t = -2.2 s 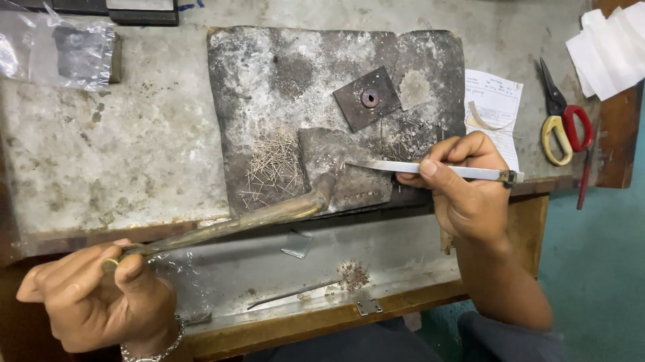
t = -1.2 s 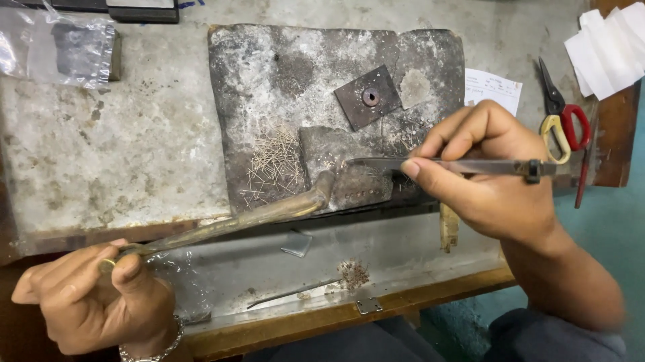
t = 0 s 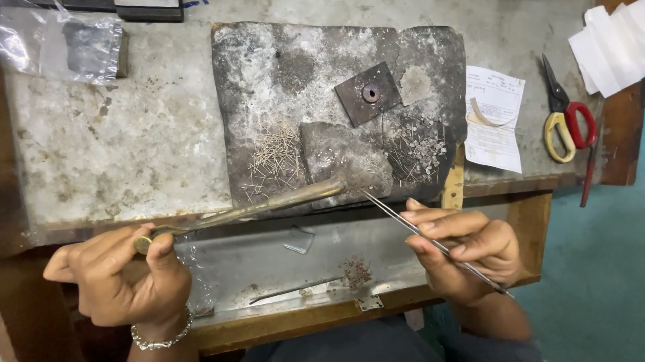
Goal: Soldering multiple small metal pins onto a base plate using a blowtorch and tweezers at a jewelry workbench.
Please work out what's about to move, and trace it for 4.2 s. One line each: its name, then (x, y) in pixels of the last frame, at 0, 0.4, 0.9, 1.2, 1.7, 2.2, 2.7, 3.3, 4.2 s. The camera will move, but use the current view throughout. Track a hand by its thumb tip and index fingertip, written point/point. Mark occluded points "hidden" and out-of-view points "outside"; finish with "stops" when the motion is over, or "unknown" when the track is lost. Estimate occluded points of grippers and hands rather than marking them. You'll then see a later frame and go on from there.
brass blowtorch: (242, 212) (247, 210) (239, 219) (241, 219) (250, 232) (253, 233) stops
long steel tweezers: (435, 242) (431, 231) (427, 218) (426, 218) (420, 224) stops
left hand: (159, 230)/(143, 235) (167, 224)/(152, 231) (141, 236)/(135, 240) (143, 236)/(134, 241) (155, 247)/(149, 248) (162, 250)/(153, 244) (158, 244)/(156, 243) (166, 248)/(157, 244) (165, 242)/(157, 244)
right hand: (416, 251)/(448, 255) (415, 235)/(446, 241) (423, 224)/(452, 227) (423, 224)/(451, 228) (425, 238)/(449, 237) (424, 239)/(446, 237) stops

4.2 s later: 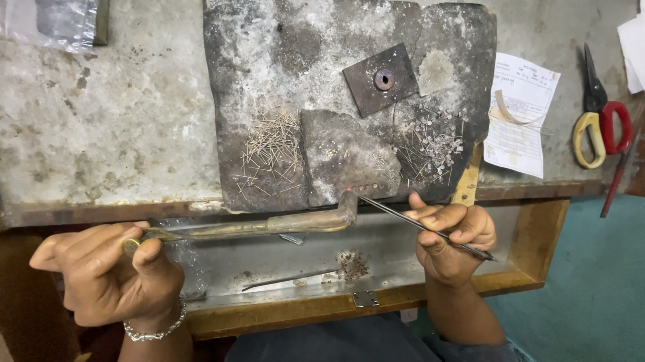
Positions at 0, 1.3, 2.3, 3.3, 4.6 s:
brass blowtorch: (247, 228) (220, 228) (224, 219) (227, 216) (251, 228)
long steel tweezers: (424, 226) (422, 226) (434, 215) (411, 225) (428, 234)
left hand: (143, 235)/(138, 234) (119, 251)/(109, 247) (122, 239)/(112, 238) (119, 228)/(114, 232) (155, 244)/(151, 238)
right hand: (428, 241)/(449, 238) (427, 245)/(450, 240) (424, 223)/(459, 228) (388, 223)/(422, 239) (430, 250)/(453, 248)

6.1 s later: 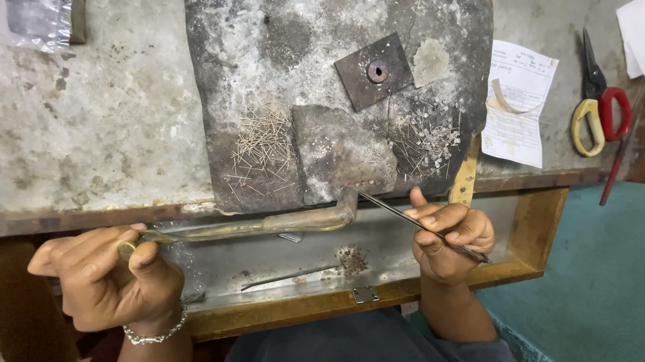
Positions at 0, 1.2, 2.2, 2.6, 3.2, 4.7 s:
brass blowtorch: (245, 228) (244, 228) (222, 227) (219, 225) (216, 224) (252, 228)
long steel tweezers: (423, 226) (423, 227) (418, 224) (424, 220) (413, 214) (427, 229)
left hand: (143, 244)/(133, 240) (140, 243)/(134, 238) (120, 252)/(107, 245) (119, 251)/(102, 245) (111, 249)/(100, 245) (152, 246)/(141, 242)
right hand: (426, 242)/(449, 241) (425, 244)/(448, 240) (422, 246)/(449, 241) (413, 231)/(450, 237) (397, 222)/(428, 232) (429, 246)/(455, 247)

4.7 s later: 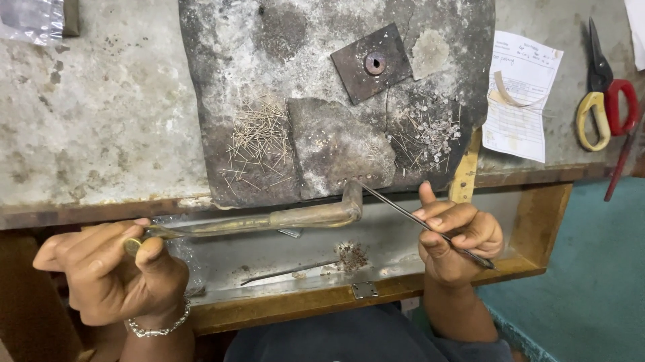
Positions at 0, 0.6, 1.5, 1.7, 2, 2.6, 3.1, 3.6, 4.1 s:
brass blowtorch: (250, 223) (246, 221) (252, 221) (252, 221) (253, 221) (254, 221) (245, 226) (227, 228) (226, 227)
left hand: (148, 240)/(138, 236) (143, 238)/(134, 231) (155, 235)/(147, 228) (156, 234)/(148, 229) (153, 233)/(144, 230) (154, 234)/(143, 227) (140, 241)/(132, 237) (125, 248)/(115, 245) (125, 250)/(113, 245)

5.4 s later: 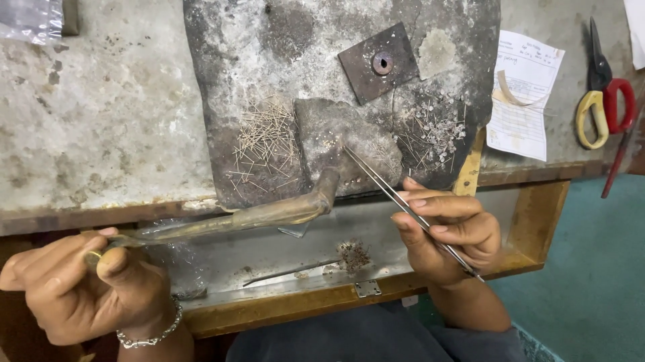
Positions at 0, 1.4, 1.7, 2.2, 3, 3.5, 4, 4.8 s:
brass blowtorch: (220, 224) (261, 227) (238, 230) (257, 229) stops
long steel tweezers: (412, 213) (434, 224) (432, 226) stops
left hand: (112, 253)/(103, 249) (165, 245)/(148, 240) (138, 252)/(126, 249) (162, 245)/(146, 242) (163, 240)/(150, 235) stops
right hand: (401, 224)/(432, 231) (436, 240)/(462, 242) (436, 242)/(462, 245) stops

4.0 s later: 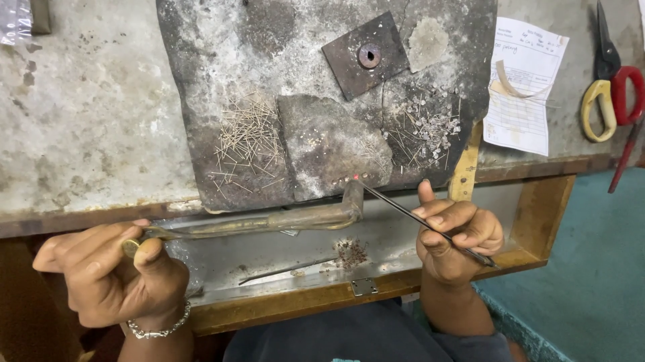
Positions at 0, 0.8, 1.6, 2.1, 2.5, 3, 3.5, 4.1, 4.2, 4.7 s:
brass blowtorch: (250, 225) (251, 227) (219, 229) (214, 227) (209, 223) (204, 221) (199, 219) (192, 213) stops
long steel tweezers: (426, 223) (427, 225) (426, 225) (426, 223) (437, 227) (404, 218) (407, 224) (367, 260) (372, 261) (388, 240)
left hand: (148, 240)/(138, 233) (149, 242)/(140, 234) (114, 255)/(107, 252) (104, 255)/(106, 242) (100, 255)/(92, 248) (87, 254)/(84, 257) (82, 254)/(79, 253) (66, 252)/(66, 254) (62, 256)/(62, 257) (66, 257)/(65, 257)
right hand: (430, 242)/(456, 242) (431, 242)/(457, 243) (431, 244)/(458, 242) (429, 244)/(458, 241) (439, 243)/(465, 242) (390, 228)/(423, 239) (391, 233)/(424, 240) (353, 272)/(375, 272) (356, 268)/(376, 272) (366, 241)/(400, 251)

